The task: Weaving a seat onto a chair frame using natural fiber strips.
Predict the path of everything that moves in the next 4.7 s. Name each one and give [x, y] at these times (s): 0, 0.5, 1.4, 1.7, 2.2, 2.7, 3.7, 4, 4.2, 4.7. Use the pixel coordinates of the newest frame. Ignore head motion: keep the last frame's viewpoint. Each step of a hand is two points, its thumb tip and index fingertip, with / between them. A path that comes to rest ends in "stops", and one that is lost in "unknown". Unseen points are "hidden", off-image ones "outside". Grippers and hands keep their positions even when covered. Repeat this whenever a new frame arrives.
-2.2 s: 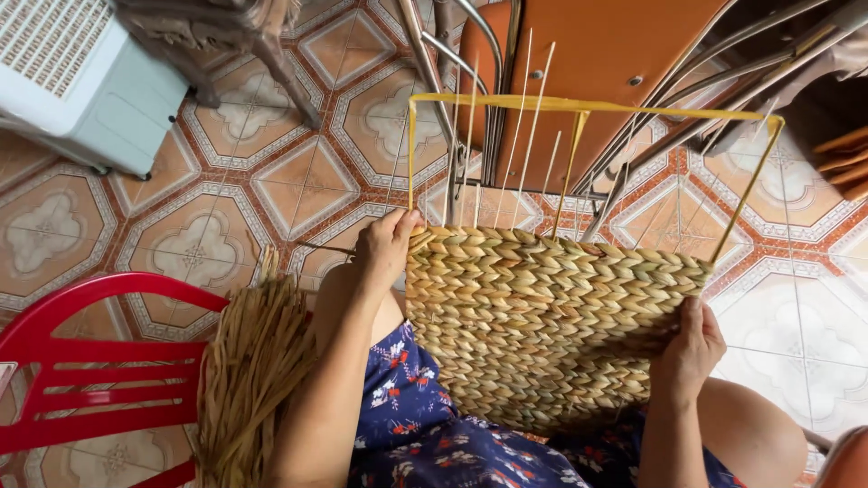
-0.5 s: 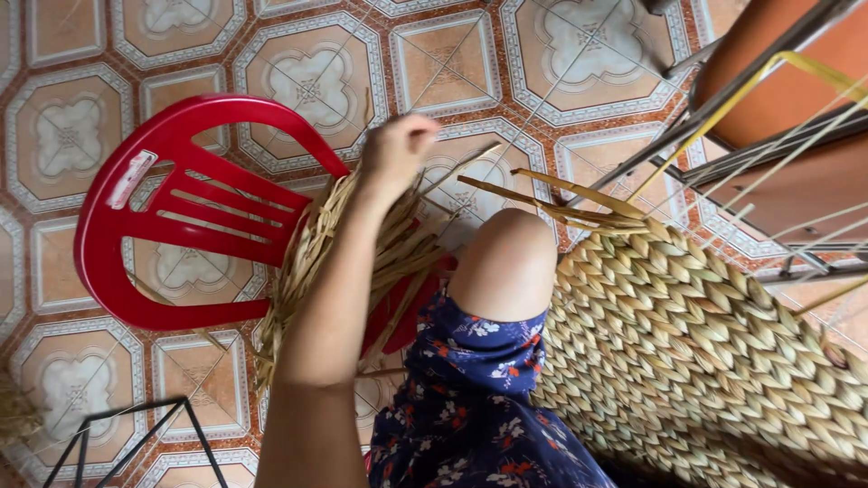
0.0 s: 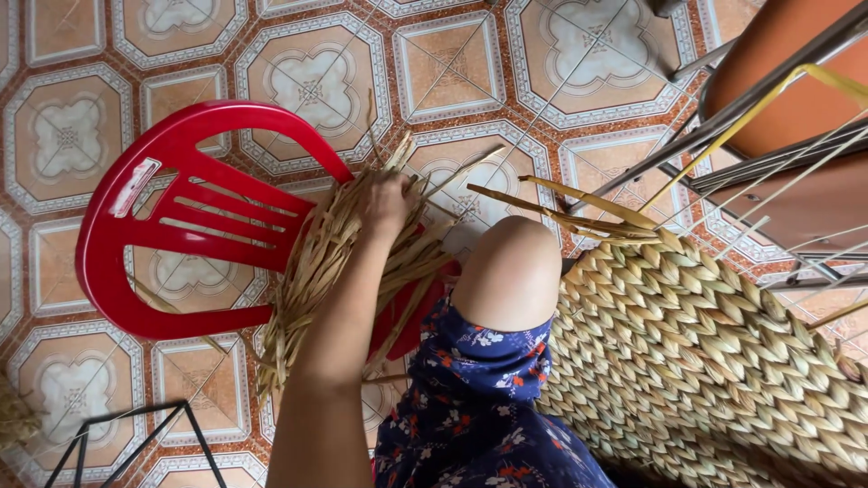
woven fiber panel on yellow wire frame: hidden [732, 361] [749, 371] [752, 371] [753, 370] [758, 373] [741, 363] [731, 369] [717, 364] [721, 372]
dried fiber strip: hidden [399, 32] [504, 204] [513, 189] [501, 196] [501, 172] hidden hidden hidden hidden
left hand: [413, 189]/[408, 188] [386, 38]/[386, 39] [652, 232]/[650, 222] [657, 245]/[657, 232] [632, 273]/[650, 229] [630, 228]/[634, 211] [600, 182]/[610, 185] [573, 198]/[579, 173] [596, 300]/[605, 278] [616, 222]/[615, 228]

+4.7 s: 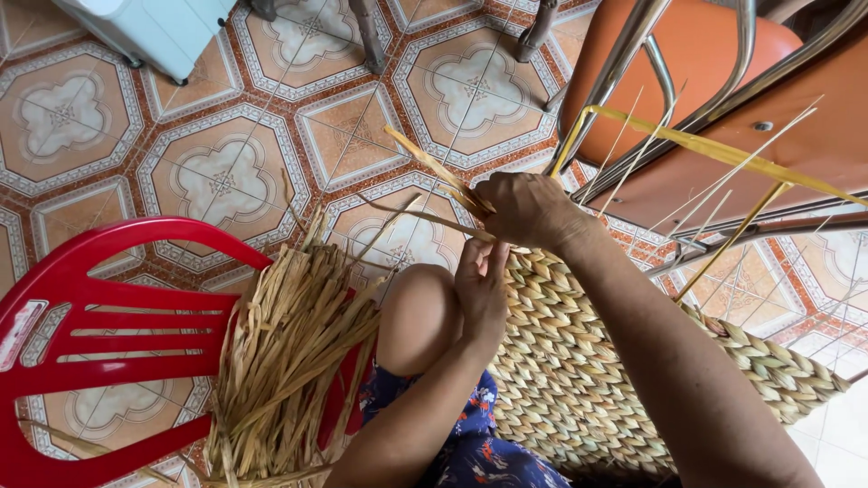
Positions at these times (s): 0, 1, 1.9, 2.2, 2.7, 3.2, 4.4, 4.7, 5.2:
woven fiber panel on yellow wire frame: [631, 346] [639, 342] [640, 342] [649, 340] [652, 337] [656, 341] [648, 330] [647, 332] [661, 333]
dried fiber strip: hidden hidden [518, 292] [495, 351] [496, 350] [507, 353] [692, 251] [750, 273] [761, 320]
left hand: [504, 243]/[507, 247] [519, 240]/[534, 246] [523, 238]/[535, 233] [539, 238]/[543, 231] [539, 219]/[539, 226] [554, 230]/[567, 223] [554, 226]/[557, 224] [564, 233]/[567, 232] [554, 208]/[556, 200]
right hand: [487, 211]/[487, 209] [542, 222]/[551, 194] [516, 369]/[504, 350] [570, 277]/[564, 258] [545, 270]/[546, 260] [584, 256]/[593, 256] [652, 229]/[632, 227] [631, 263]/[638, 235] [638, 281]/[655, 267]

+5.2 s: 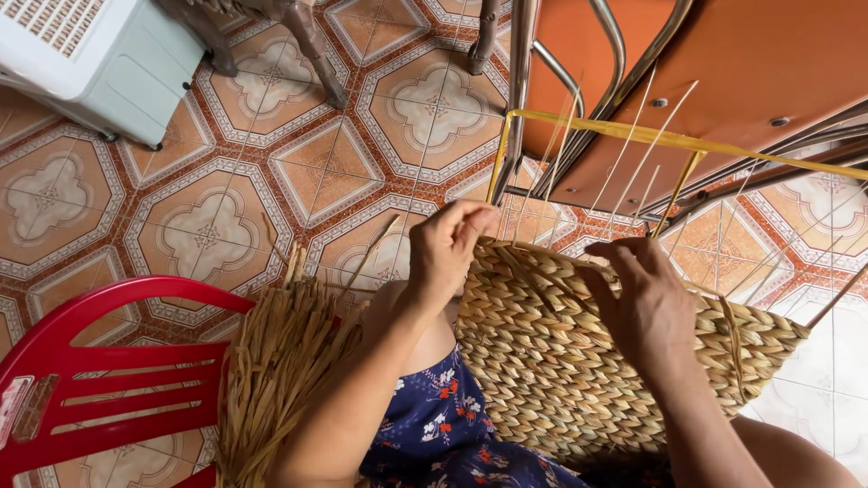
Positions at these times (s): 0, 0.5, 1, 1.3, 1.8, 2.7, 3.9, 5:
dried fiber strip: [698, 290] [666, 256] [680, 295] [692, 303] [625, 390] [691, 213] [664, 303] hidden
left hand: [489, 216]/[492, 208] [520, 228]/[515, 226] [521, 244]/[522, 239] [520, 248]/[528, 237] [538, 242]/[545, 238] [538, 241]/[539, 244] [550, 241]/[545, 214] [550, 245]/[552, 239]
right hand: [582, 272]/[597, 255] [527, 267]/[538, 253] [554, 260]/[549, 246] [568, 248]/[555, 255] [545, 265]/[564, 260] [571, 262]/[570, 247] [543, 289]/[577, 275] [586, 252]/[579, 253]

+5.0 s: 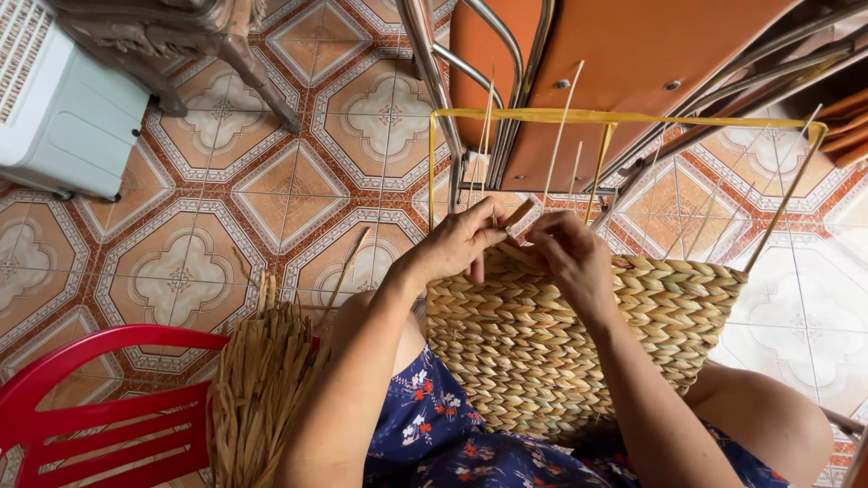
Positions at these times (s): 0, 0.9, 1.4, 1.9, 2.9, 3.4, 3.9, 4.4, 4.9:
woven fiber panel on yellow wire frame: [570, 298] [579, 292] [588, 287] [572, 290] [572, 290] [572, 290] [575, 283] stops
dried fiber strip: hidden hidden [553, 295] [477, 304] [477, 304] [477, 304] [477, 304] [574, 303] hidden
dried fiber strip: hidden hidden hidden hidden [244, 328] [444, 303] [787, 281] [653, 279] [655, 290]
left hand: [505, 232]/[506, 227] [508, 248]/[515, 228] [518, 252]/[528, 235] [327, 264]/[330, 250] [248, 315]/[247, 309] [537, 294]/[534, 274] [524, 225]/[520, 218] [508, 242]/[510, 237] [526, 221]/[521, 214]
right hand: [540, 234]/[533, 236] [530, 260]/[536, 233] unknown

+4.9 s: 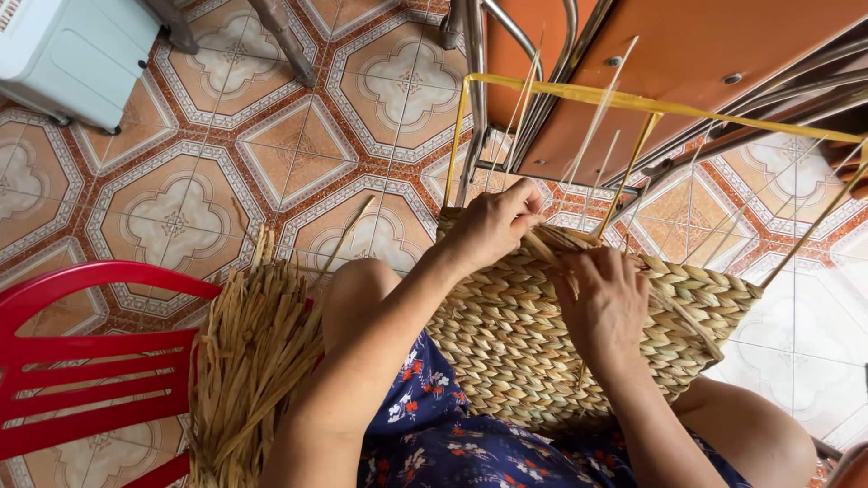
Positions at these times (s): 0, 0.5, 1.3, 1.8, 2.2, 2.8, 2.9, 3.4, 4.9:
dried fiber strip: [665, 301] [681, 318] [625, 312] [665, 254] [698, 206] [720, 334] [733, 389] hidden [641, 317]
left hand: [539, 216]/[535, 208] [537, 224]/[534, 221] [558, 226]/[562, 226] [550, 224]/[561, 202] [560, 227]/[555, 214] [570, 228]/[569, 229] [571, 230]/[572, 230] [553, 220]/[553, 211] [582, 235]/[582, 234]
right hand: [559, 271]/[575, 260] [582, 225]/[576, 216] [614, 253]/[625, 242] [572, 274]/[592, 252] [598, 238]/[599, 224] [620, 255]/[607, 246] [610, 251]/[617, 228] [594, 269]/[602, 256] [642, 227]/[627, 222]

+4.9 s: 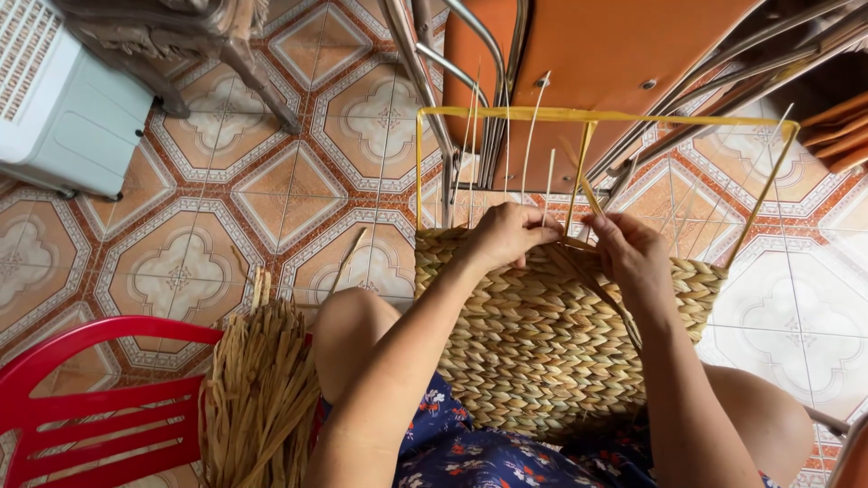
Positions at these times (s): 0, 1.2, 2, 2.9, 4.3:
dried fiber strip: hidden hidden [207, 261] [745, 374] [706, 313]
left hand: [555, 237]/[556, 237] [284, 386]/[274, 383] [204, 278]/[204, 265] [526, 271]/[528, 257] [540, 227]/[541, 240]

